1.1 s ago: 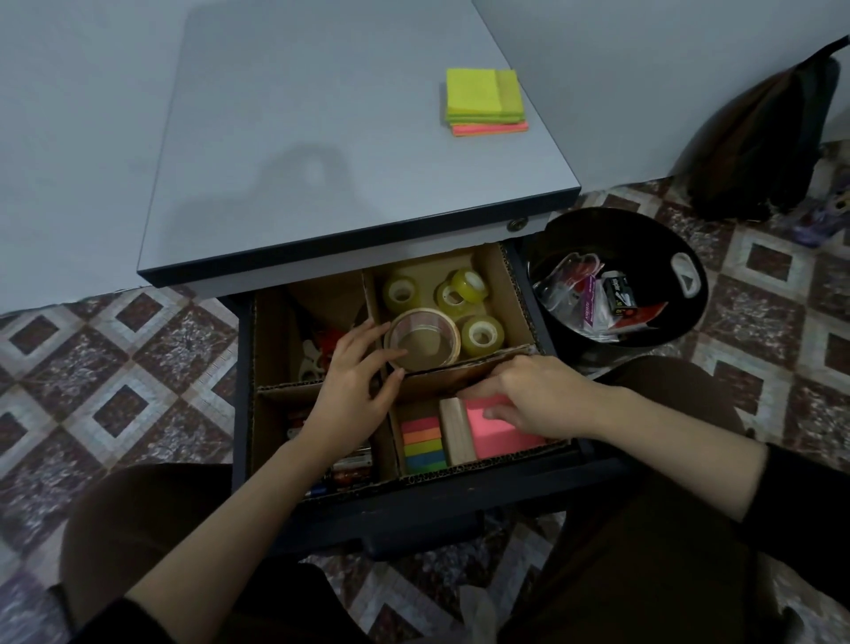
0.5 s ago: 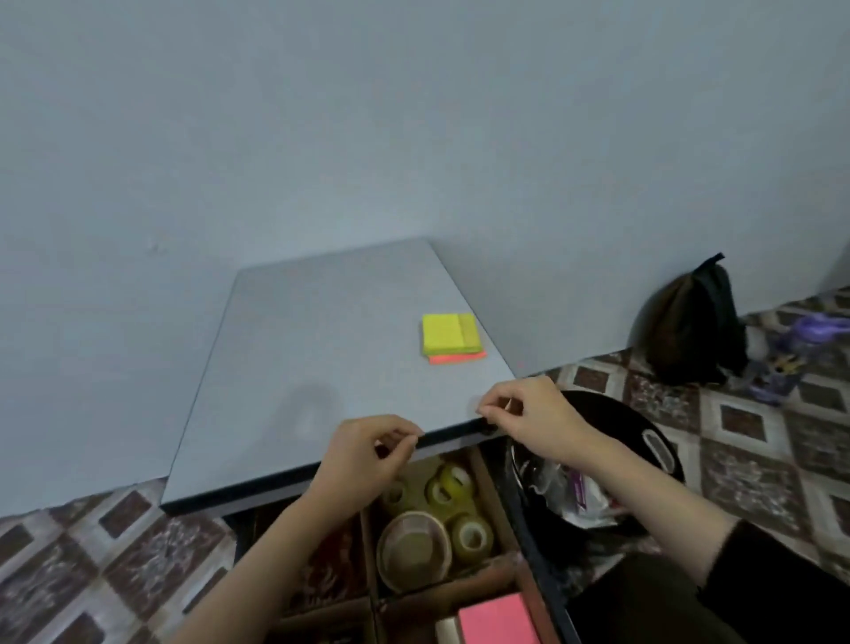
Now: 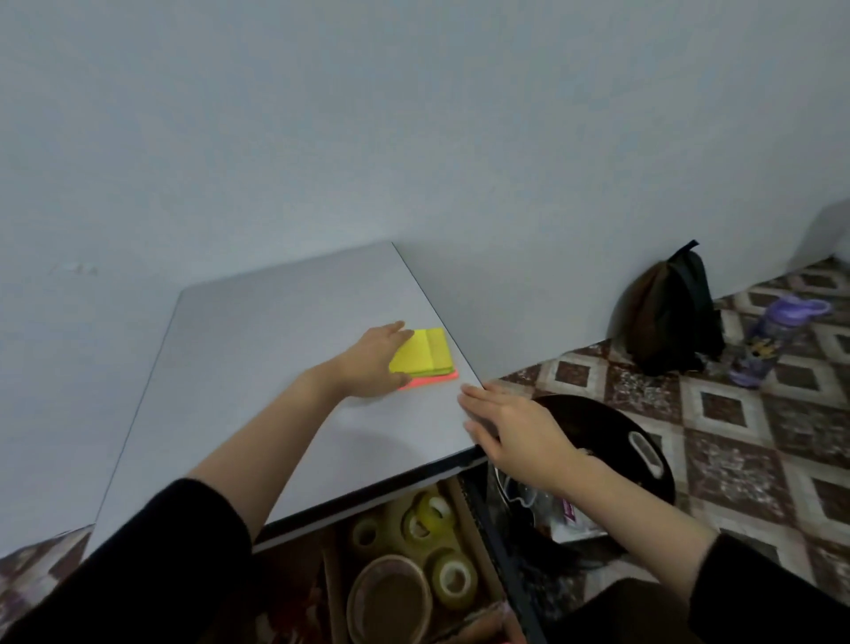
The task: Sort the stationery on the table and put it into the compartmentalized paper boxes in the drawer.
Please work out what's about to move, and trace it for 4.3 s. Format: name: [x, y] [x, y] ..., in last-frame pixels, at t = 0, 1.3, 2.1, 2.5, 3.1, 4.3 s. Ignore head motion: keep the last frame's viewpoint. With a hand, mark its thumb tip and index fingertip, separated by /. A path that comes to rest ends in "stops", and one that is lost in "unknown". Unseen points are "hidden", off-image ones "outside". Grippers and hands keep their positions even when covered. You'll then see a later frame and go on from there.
yellow sticky note stack: [422, 352] [330, 448] [344, 640] outside outside hidden
green and orange sticky note stack: [430, 378] [421, 362] [422, 460] [440, 577] [433, 579] outside
left hand: [411, 376]/[410, 327] [336, 496]/[330, 409] outside/[360, 594] outside outside [362, 634]/[366, 586]
right hand: [463, 416]/[454, 391] [434, 386]/[431, 330] [430, 508]/[423, 423] [457, 616]/[428, 556] [445, 615]/[422, 559] outside

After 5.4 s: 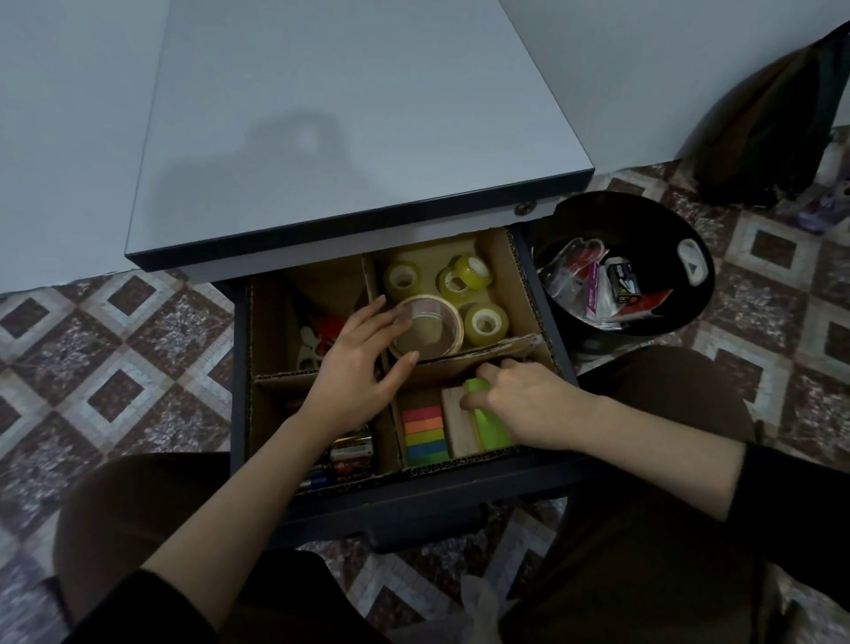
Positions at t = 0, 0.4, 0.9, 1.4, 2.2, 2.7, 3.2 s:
green and orange sticky note stack: [489, 417] [497, 411] [513, 425] [513, 425] [513, 425] hidden hidden
gray drawer with cardboard compartments: [398, 378] [398, 378] [398, 378] [407, 393] [389, 294] [385, 276] [376, 271]
left hand: [417, 351]/[410, 313] [407, 378]/[410, 342] [395, 555]/[394, 582] [383, 511]/[410, 525] [356, 312]/[370, 344] [354, 273]/[355, 309] [294, 220]/[297, 220]
right hand: [497, 401]/[449, 390] [481, 384]/[443, 368] [458, 524]/[470, 558] [453, 497]/[473, 520] [409, 304]/[428, 339] [398, 257]/[418, 294] [415, 167]/[407, 152]

